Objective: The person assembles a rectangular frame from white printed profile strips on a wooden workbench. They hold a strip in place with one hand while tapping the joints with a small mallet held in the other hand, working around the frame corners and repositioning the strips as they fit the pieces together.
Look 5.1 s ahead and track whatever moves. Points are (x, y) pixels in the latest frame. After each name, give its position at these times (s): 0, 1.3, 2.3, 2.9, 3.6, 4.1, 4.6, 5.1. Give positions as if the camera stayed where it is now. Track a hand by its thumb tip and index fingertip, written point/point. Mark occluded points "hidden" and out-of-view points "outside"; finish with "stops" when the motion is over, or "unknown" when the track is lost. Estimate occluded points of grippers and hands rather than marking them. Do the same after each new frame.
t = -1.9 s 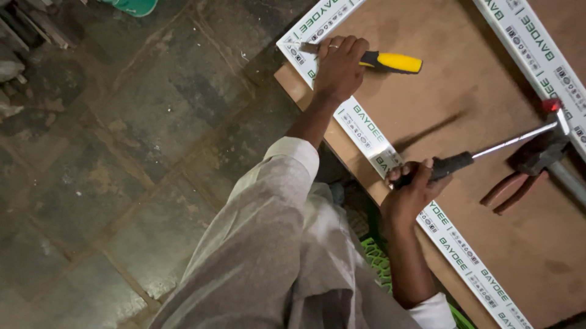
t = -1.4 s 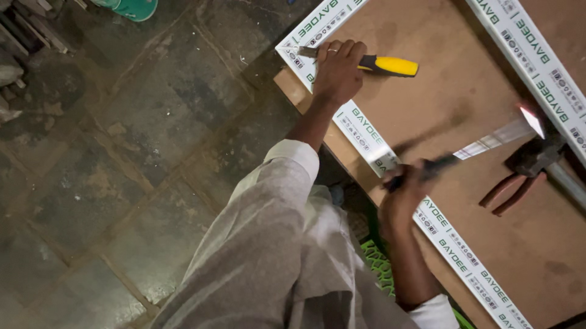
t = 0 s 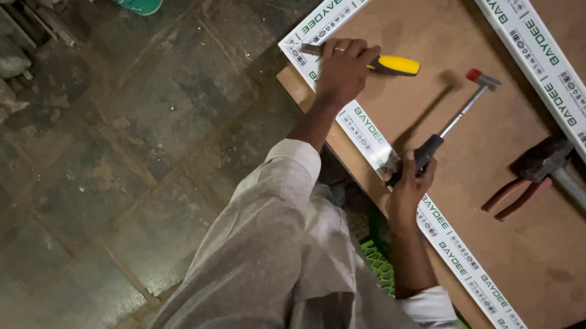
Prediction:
small red-tipped mallet with black grip: (442, 134) (447, 152) (444, 151) (408, 131) (451, 153) (430, 140) (404, 132) (412, 132)
left hand: (362, 66)/(377, 48) (366, 69)/(378, 52) (364, 67)/(375, 52) (362, 69)/(371, 53) (362, 69)/(371, 53) (360, 67)/(370, 52) stops
right hand: (409, 154)/(413, 153) (413, 166)/(412, 166) (394, 161)/(400, 159) (386, 161)/(392, 156) (395, 159)/(404, 155) (390, 159)/(395, 157) (380, 161)/(388, 158) (393, 158)/(396, 155)

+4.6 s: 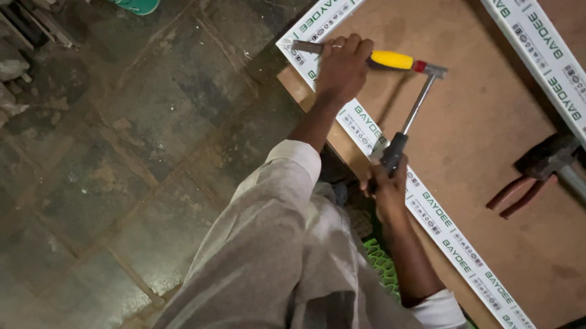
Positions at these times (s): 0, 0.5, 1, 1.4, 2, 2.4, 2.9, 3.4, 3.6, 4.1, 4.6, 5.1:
small red-tipped mallet with black grip: (406, 130) (414, 130) (430, 128) (422, 128) (425, 136) (418, 133) (402, 125) (417, 130) (429, 138) (393, 129) (435, 138) (420, 135)
right hand: (382, 160)/(390, 156) (395, 156)/(398, 154) (394, 158)/(403, 152) (398, 158)/(404, 153) (389, 158)/(396, 155) (387, 155)/(396, 151) (382, 153)/(386, 152) (391, 154)/(396, 151) (385, 154)/(393, 152) (377, 155)/(382, 154) (386, 156)/(399, 154) (373, 157)/(388, 154)

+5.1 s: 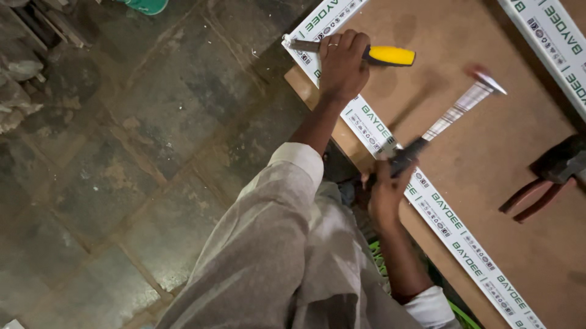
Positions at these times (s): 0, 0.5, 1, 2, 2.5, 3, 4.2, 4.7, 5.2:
chisel with yellow and black handle: (353, 51) (348, 51) (354, 54) (352, 55) (348, 55) (354, 65) outside hidden hidden
small red-tipped mallet with black grip: (428, 135) (413, 127) (412, 128) (419, 130) (412, 131) (438, 139) (428, 161) (410, 138) (409, 167)
left hand: (361, 62)/(367, 44) (357, 63)/(362, 44) (363, 67)/(372, 48) (359, 67)/(368, 48) (357, 67)/(366, 48) (361, 75)/(368, 59) outside outside unknown
right hand: (380, 158)/(395, 154) (377, 158)/(391, 154) (379, 162)/(392, 156) (384, 162)/(398, 156) (387, 171)/(399, 164) (397, 167)/(410, 168) (385, 177)/(399, 177) (384, 156)/(387, 155) (376, 198)/(397, 183)

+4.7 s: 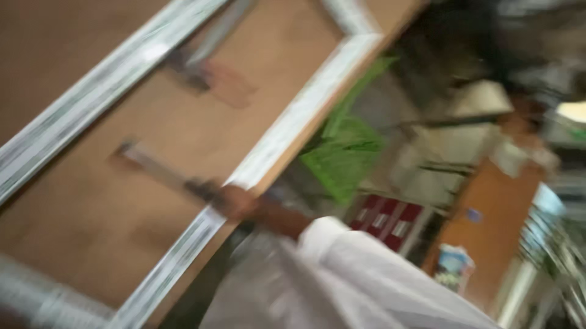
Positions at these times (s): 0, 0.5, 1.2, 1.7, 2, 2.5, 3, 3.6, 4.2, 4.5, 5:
chisel with yellow and black handle: hidden hidden outside outside outside outside outside outside outside (6, 300) (61, 234)
small red-tipped mallet with black grip: (181, 183) (208, 192) (257, 160) (215, 215) (193, 266) (136, 272) (72, 252) (80, 236) (147, 273) (165, 270) (187, 276)
right hand: (204, 205)/(204, 197) (244, 213)/(227, 193) (278, 175)/(287, 171) (233, 242)/(237, 235) (203, 290)/(210, 285) (144, 295)/(148, 296) (84, 277)/(89, 281) (78, 267)/(90, 269) (127, 305)/(138, 303) (151, 301)/(159, 299) (179, 304)/(186, 303)

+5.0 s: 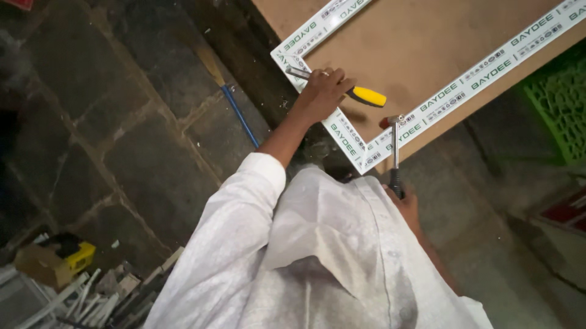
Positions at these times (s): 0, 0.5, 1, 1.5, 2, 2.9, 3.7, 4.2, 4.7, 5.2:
chisel with yellow and black handle: (337, 86) (357, 86) (359, 92) (359, 91) (357, 87) (355, 67) (357, 70) stops
small red-tipped mallet with black grip: (396, 165) (403, 174) (395, 186) (393, 187) (392, 188) (425, 178) (427, 158) (389, 142) (407, 133) (420, 154)
left hand: (343, 98)/(353, 82) (358, 88)/(375, 81) (362, 98)/(376, 88) (357, 97)/(375, 86) (363, 91)/(372, 77) (361, 78)/(362, 56) (365, 80)/(361, 57) (368, 79)/(363, 57) (366, 81)/(362, 56) (364, 83)/(360, 61)
right hand: (385, 186)/(387, 191) (384, 195)/(386, 201) (374, 204)/(376, 209) (374, 202)/(374, 210) (373, 201)/(375, 206) (404, 195)/(405, 200) (401, 177)/(407, 176) (377, 166)/(382, 163) (392, 155)/(394, 154) (398, 171)/(401, 170)

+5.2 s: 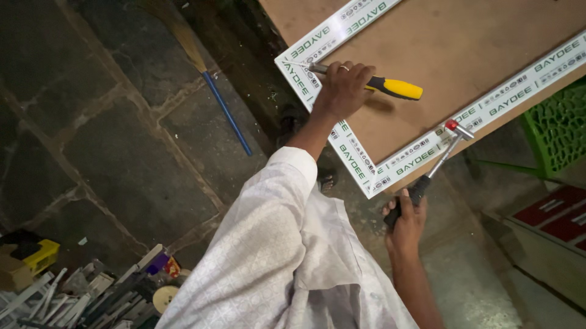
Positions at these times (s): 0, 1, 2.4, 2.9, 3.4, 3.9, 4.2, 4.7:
chisel with yellow and black handle: (366, 80) (367, 80) (365, 78) (365, 79) (363, 78) (366, 68) (368, 67) (367, 74)
small red-tipped mallet with black grip: (428, 176) (407, 158) (405, 155) (421, 152) (414, 156) (429, 153) (439, 151) (456, 147)
left hand: (372, 93)/(371, 70) (373, 93)/(369, 71) (371, 92)/(369, 69) (370, 90)/(367, 70) (367, 89)/(366, 71) (372, 82)/(372, 55) (373, 78)/(373, 53) (381, 89)/(369, 62)
right hand: (404, 192)/(407, 190) (388, 179)/(388, 178) (388, 175)/(387, 175) (407, 174)/(407, 173) (401, 175)/(399, 173) (396, 141)/(396, 141) (377, 146)/(377, 142) (432, 162)/(434, 159)

